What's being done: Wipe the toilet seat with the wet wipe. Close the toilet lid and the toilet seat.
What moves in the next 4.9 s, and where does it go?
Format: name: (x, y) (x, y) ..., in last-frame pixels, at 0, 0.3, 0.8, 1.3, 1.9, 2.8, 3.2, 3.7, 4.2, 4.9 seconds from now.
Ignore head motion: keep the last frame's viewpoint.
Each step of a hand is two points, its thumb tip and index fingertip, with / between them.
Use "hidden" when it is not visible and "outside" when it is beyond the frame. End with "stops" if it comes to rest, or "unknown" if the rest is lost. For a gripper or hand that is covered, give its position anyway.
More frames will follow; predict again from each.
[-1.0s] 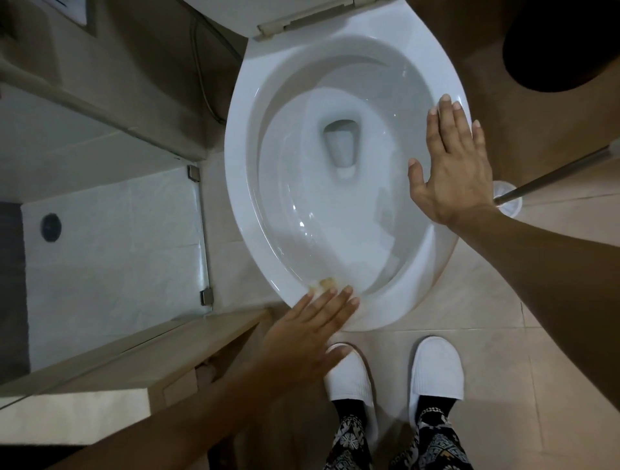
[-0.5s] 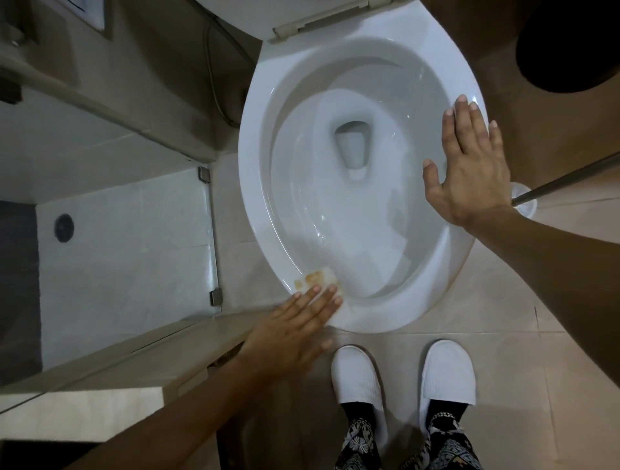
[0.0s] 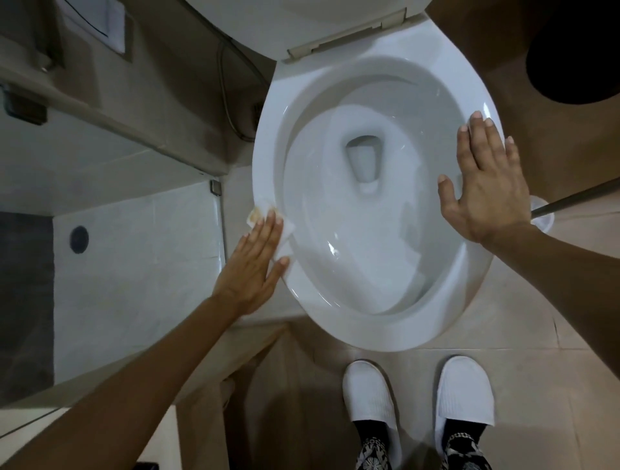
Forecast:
stained white wet wipe: (268, 225) (265, 144) (276, 125) (266, 151) (230, 177) hidden hidden hidden hidden hidden
white toilet seat ring: (315, 21) (315, 21) (315, 21) (315, 21) (315, 21) (315, 21) outside outside outside (342, 37)
left hand: (286, 256)/(278, 218) (283, 174)/(271, 140) (284, 142)/(261, 105) (264, 168)/(259, 140) (220, 184)/(224, 171) unknown
right hand: (444, 174)/(469, 123) (445, 176)/(471, 124) (446, 177)/(469, 125) (444, 178)/(467, 128) (417, 163)/(429, 117) unknown

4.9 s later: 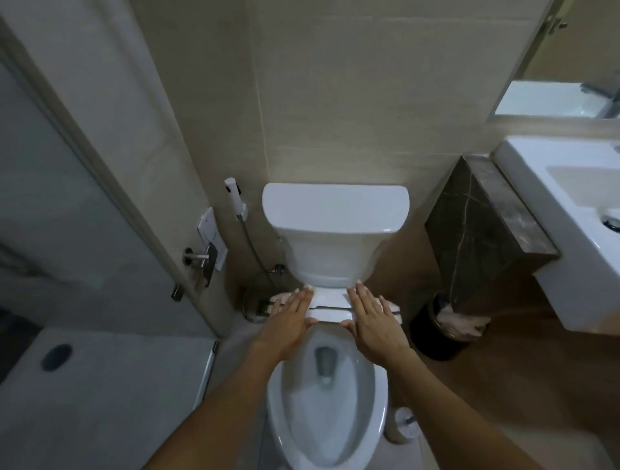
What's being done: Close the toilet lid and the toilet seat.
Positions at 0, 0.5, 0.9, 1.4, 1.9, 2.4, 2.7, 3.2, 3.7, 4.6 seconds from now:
stained white wet wipe: (294, 298) (295, 384) (296, 425) (300, 438) (302, 442) (307, 447) (301, 434) (217, 459) outside outside
white toilet seat ring: (331, 316) (329, 403) (328, 449) (328, 464) outside hidden hidden hidden hidden hidden
white toilet lid: (331, 299) (332, 350) (330, 367) (330, 371) (330, 370) (321, 369) stops
left hand: (315, 314)/(311, 285) (306, 419)/(305, 378) (302, 455)/(301, 425) (299, 460)/(304, 441) (291, 462)/(307, 441) (292, 457)/(301, 435) (295, 436)/(299, 418) (204, 469)/(210, 435) outside outside
right hand: (349, 318)/(352, 284) (333, 427)/(340, 381) (329, 467)/(334, 431) outside/(335, 449) outside/(335, 446) outside/(350, 438) (349, 453)/(361, 418) (287, 431)/(294, 388) outside/(104, 449) outside

